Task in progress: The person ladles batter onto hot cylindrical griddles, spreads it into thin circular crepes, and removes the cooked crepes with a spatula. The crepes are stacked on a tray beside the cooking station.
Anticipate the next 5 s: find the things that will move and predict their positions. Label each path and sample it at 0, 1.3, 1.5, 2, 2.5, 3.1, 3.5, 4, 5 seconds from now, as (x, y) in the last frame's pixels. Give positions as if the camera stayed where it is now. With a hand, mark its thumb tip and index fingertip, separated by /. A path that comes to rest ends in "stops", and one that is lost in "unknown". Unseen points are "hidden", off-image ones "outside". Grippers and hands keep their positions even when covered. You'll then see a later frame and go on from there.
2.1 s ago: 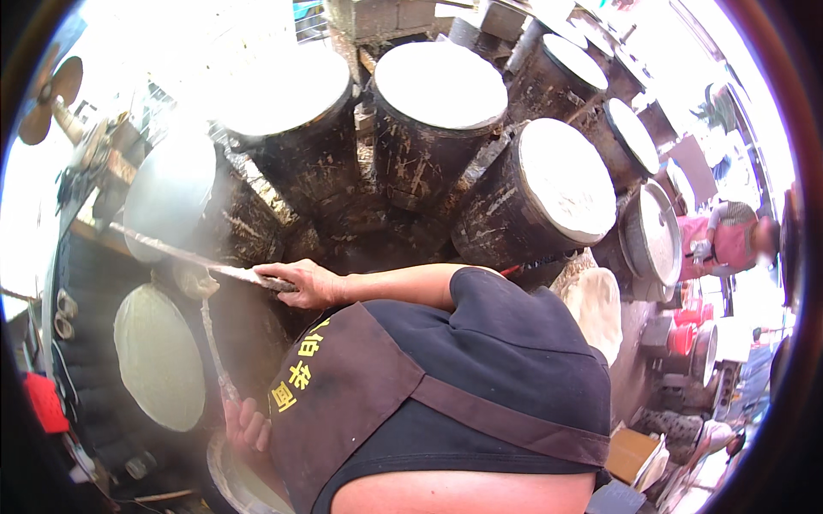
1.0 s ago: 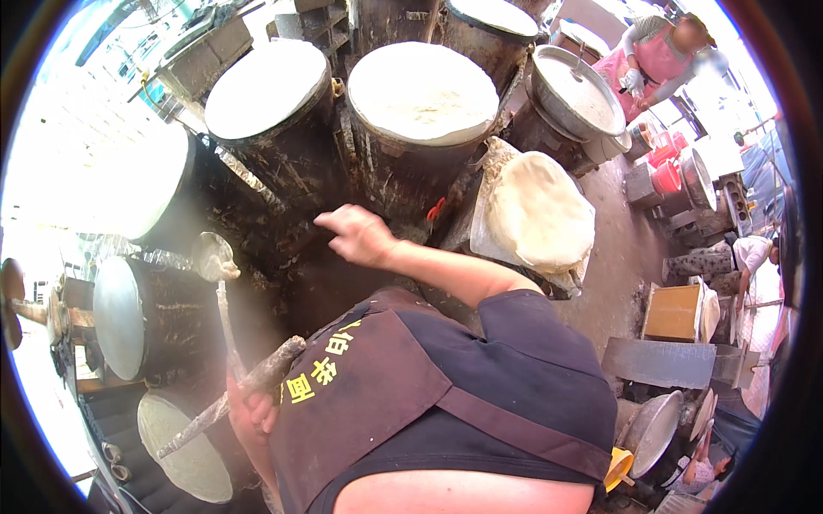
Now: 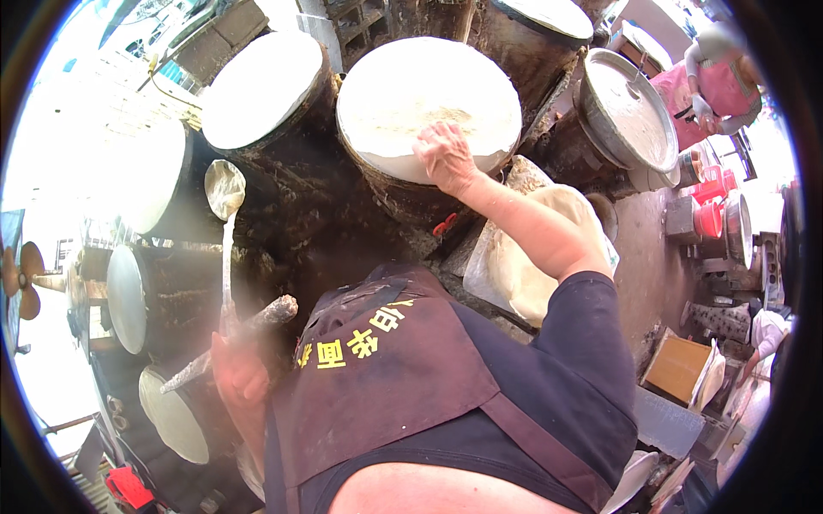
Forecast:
batter-coated metal ladle: (228, 236) (245, 220) (245, 216) (251, 207) (276, 257) (251, 261) (248, 258) (252, 254) (275, 244)
long flat spatula: (225, 350) (228, 335) (220, 328) (217, 331) (238, 364) (234, 367) (236, 370) (238, 369) (409, 252)
thin round crepe: (430, 105) (601, 150) (573, 229) (548, 251) (554, 246) (602, 146) (455, 97) (443, 98) (418, 112)
left hand: (209, 335)/(228, 329) (210, 321)/(246, 326) (209, 317)/(236, 303) (208, 317)/(240, 301) (226, 352)/(247, 331) (229, 353)/(244, 331) (231, 354)/(244, 332) (232, 354)/(243, 329) (273, 319)/(271, 287)
right hand: (422, 150)/(422, 150) (684, 194)/(681, 180) (621, 284)/(619, 276) (567, 308)/(569, 307) (582, 299)/(581, 298) (595, 107)/(599, 106) (395, 92)/(394, 94) (371, 92)/(374, 76) (475, 306)/(461, 292)

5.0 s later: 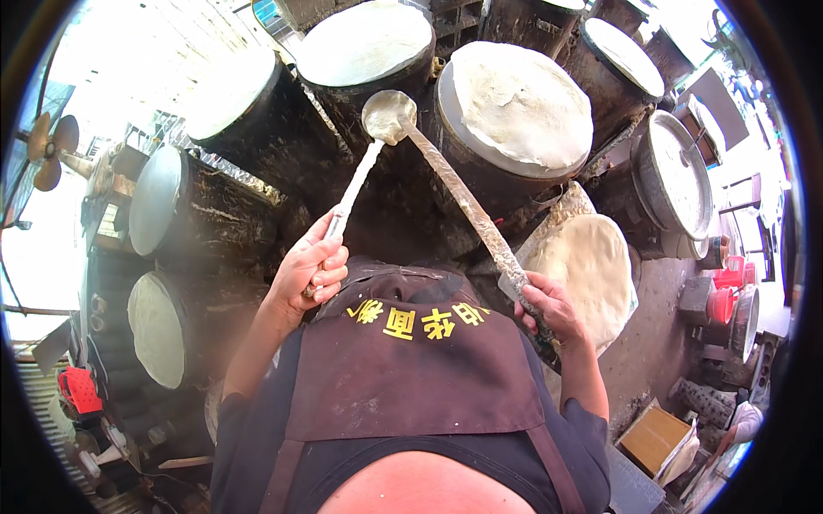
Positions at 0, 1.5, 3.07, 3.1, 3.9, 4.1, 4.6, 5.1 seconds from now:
batter-coated metal ladle: (365, 167) (372, 170) (350, 173) (352, 172) (351, 177) (352, 176) (350, 176) (356, 178)
long flat spatula: (478, 221) (540, 177) (528, 175) (528, 174) (523, 172) (528, 160) (532, 126) (535, 125)
left hand: (336, 237)/(343, 209) (315, 254)/(328, 228) (297, 261)/(312, 228) (296, 260)/(312, 228) (300, 261)/(312, 233) (298, 261)/(312, 232) (298, 262)/(309, 235) (301, 264)/(314, 240)
right hand: (526, 286)/(513, 274) (550, 245)/(558, 220) (541, 254)/(545, 222) (541, 254)/(545, 222) (539, 246)/(545, 217) (542, 230)/(548, 203) (545, 187)/(549, 164) (541, 177)/(546, 156)

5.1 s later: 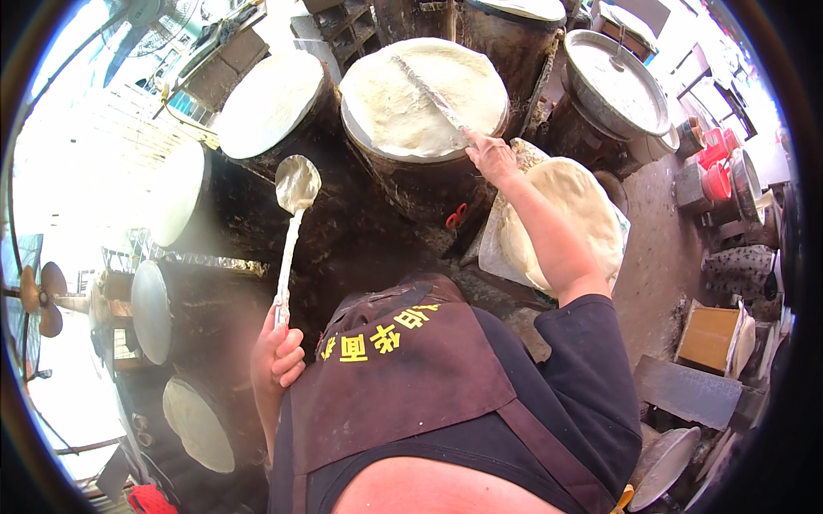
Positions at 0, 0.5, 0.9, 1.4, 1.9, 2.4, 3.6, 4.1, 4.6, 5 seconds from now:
batter-coated metal ladle: (293, 233) (293, 231) (299, 227) (298, 228) (294, 229) (298, 231) (307, 218) (312, 229) (313, 231) (307, 234)
long flat spatula: (444, 107) (451, 124) (441, 148) (447, 117) (440, 117) (428, 155) (455, 105) (438, 132) (454, 125) (470, 140)
left hand: (277, 324)/(281, 299) (278, 321)/(281, 300) (280, 316)/(285, 291) (279, 318)/(282, 291) (280, 318)/(281, 292) (281, 316)/(284, 289) (293, 312)/(290, 278) (293, 313)/(295, 284) stops
right hand: (470, 151)/(467, 129) (481, 172)/(477, 147) (484, 207)/(479, 182) (472, 158)/(471, 132) (476, 171)/(469, 142) (473, 215)/(465, 185) (487, 156)/(480, 127) (494, 191)/(471, 165) (490, 186)/(480, 154) (498, 199)/(492, 166)

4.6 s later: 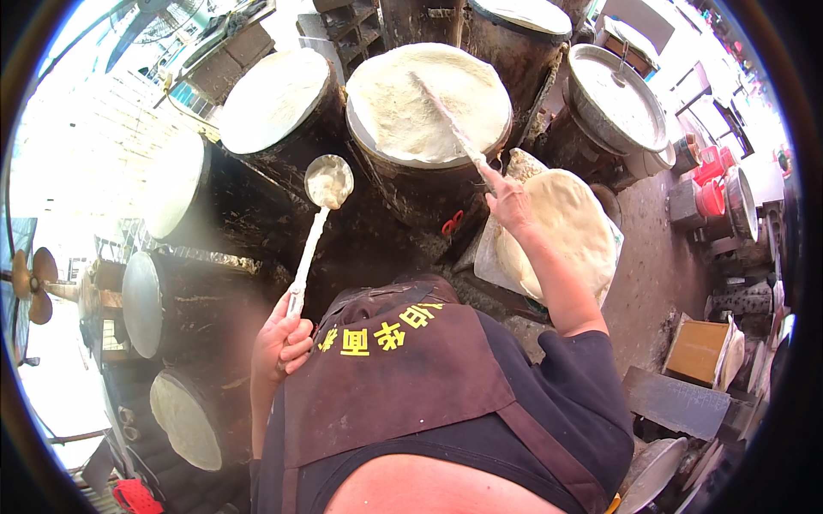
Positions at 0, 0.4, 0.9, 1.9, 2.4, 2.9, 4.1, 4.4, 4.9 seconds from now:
batter-coated metal ladle: (315, 231) (310, 234) (298, 244) (191, 429) (246, 494) (290, 510) (278, 512) (276, 512) (269, 495)
long flat spatula: (458, 132) (473, 148) (445, 151) (214, 473) (301, 510) (330, 510) outside outside hidden
thin round crepe: (185, 420) (185, 420) (185, 420) (185, 420) (185, 420) (202, 418) (164, 440) (157, 411) (359, 257)
left hand: (293, 314)/(299, 287) (292, 316)/(294, 287) (305, 316)/(305, 287) (238, 460)/(229, 437) (286, 510)/(279, 496) (324, 513)/(311, 500) outside outside (284, 506)/(288, 505)
right hand: (490, 195)/(483, 162) (497, 208)/(494, 175) (475, 196)/(466, 165) (244, 421)/(217, 433) (235, 447)/(221, 448) (167, 400)/(149, 399) (121, 418)/(122, 415) (126, 369)/(129, 358) (433, 189)/(432, 190)

